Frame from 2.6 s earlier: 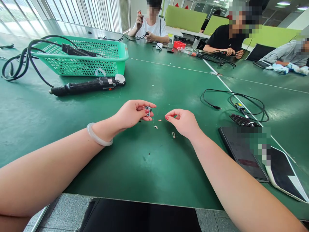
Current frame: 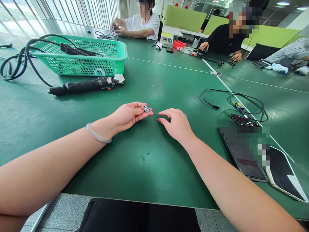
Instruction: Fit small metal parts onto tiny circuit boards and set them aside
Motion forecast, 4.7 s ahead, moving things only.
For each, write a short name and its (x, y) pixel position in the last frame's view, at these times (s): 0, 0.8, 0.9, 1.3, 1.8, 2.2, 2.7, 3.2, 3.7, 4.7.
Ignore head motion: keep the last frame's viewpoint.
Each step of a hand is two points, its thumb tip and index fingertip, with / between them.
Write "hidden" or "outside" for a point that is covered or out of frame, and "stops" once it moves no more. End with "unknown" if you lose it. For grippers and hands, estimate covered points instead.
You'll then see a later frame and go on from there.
tiny circuit board: (147, 109) (153, 121) (153, 122) (149, 110) (140, 103) (142, 104) (151, 112) stops
rectangular metal frame piece: (173, 135) (173, 135) (173, 135) (173, 135) (173, 135) (173, 135) (173, 135) (173, 135) (173, 135) (160, 123)
left hand: (146, 110)/(148, 107) (156, 119)/(156, 121) (156, 120)/(156, 122) (146, 111)/(149, 108) (139, 104)/(143, 98) (141, 106)/(143, 100) (154, 117)/(152, 111) (156, 116)/(153, 112) stops
right hand: (161, 118)/(158, 116) (158, 116)/(155, 122) (157, 117)/(154, 123) (167, 119)/(168, 120) (161, 122)/(154, 122) (147, 123)/(144, 126) (159, 112)/(155, 113) (159, 112)/(155, 114) (160, 113)/(156, 111) (163, 122)/(162, 124)

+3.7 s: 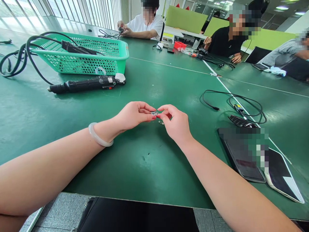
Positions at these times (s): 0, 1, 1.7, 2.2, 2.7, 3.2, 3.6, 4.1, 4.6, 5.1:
rectangular metal frame piece: (161, 122) (160, 124) (161, 120) (161, 115) (157, 115) hidden hidden hidden hidden hidden
right hand: (161, 114)/(157, 111) (163, 122)/(162, 125) (166, 119)/(161, 118) (166, 114)/(163, 118) (161, 114)/(157, 116) (161, 115)/(156, 117) (164, 113)/(158, 111) (159, 115)/(157, 116) (158, 115)/(158, 117) (156, 118)/(155, 111)

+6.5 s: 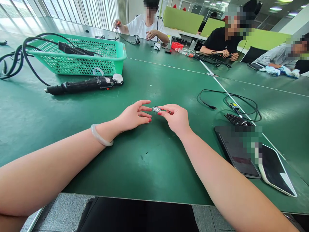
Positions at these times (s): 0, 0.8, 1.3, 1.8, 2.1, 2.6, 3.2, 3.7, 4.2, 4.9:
tiny circuit board: (156, 110) (145, 109) (122, 108) (104, 108) (103, 107) (101, 106) hidden hidden (148, 108) (152, 111)
left hand: (151, 121)/(151, 103) (151, 110)/(156, 111) (100, 102)/(101, 100) (104, 107)/(100, 105) (103, 107)/(101, 104) (97, 99)/(88, 99) (110, 96)/(110, 104) (157, 110)/(158, 116) (148, 98)/(153, 106) (154, 114)/(157, 111)
right hand: (159, 111)/(157, 108) (147, 115)/(147, 114) (157, 111)/(157, 109) (160, 111)/(158, 110) (160, 111)/(158, 110) (162, 110)/(158, 112) (165, 111)/(160, 115) (166, 111)/(161, 113) (153, 119)/(150, 119) (164, 112)/(159, 114)

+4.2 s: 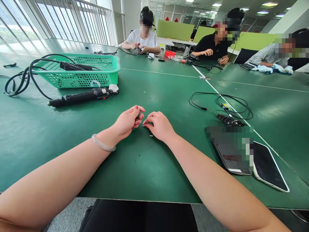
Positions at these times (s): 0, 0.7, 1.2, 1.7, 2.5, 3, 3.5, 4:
tiny circuit board: (140, 114) (144, 116) (148, 117) stops
left hand: (139, 105)/(144, 112) (146, 119)/(149, 116) (148, 121)/(152, 116) (147, 120)/(151, 114) (148, 120)/(152, 115) (148, 118)/(151, 116) (147, 121)/(153, 115) (147, 120)/(152, 115)
right hand: (146, 124)/(143, 124) (155, 117)/(151, 119) (150, 116)/(153, 116) (150, 117)/(150, 119) (151, 117)/(151, 123) stops

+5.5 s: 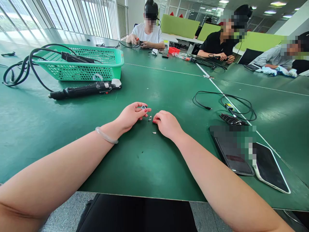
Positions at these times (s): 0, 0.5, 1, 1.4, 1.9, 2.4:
tiny circuit board: (144, 108) (152, 115) (152, 118) (152, 117) (149, 115) (147, 113)
small pale metal clip: (154, 133) (154, 133) (154, 133) (154, 133) (155, 129) (155, 125)
left hand: (148, 111)/(147, 107) (156, 115)/(156, 117) (155, 116)/(155, 120) (154, 116)/(155, 120) (147, 107)/(149, 109) (148, 112)/(150, 110)
right hand: (155, 120)/(155, 124) (159, 113)/(154, 118) (157, 113)/(152, 119) (156, 115)/(152, 118) (153, 128)/(153, 128) (157, 123)/(155, 127)

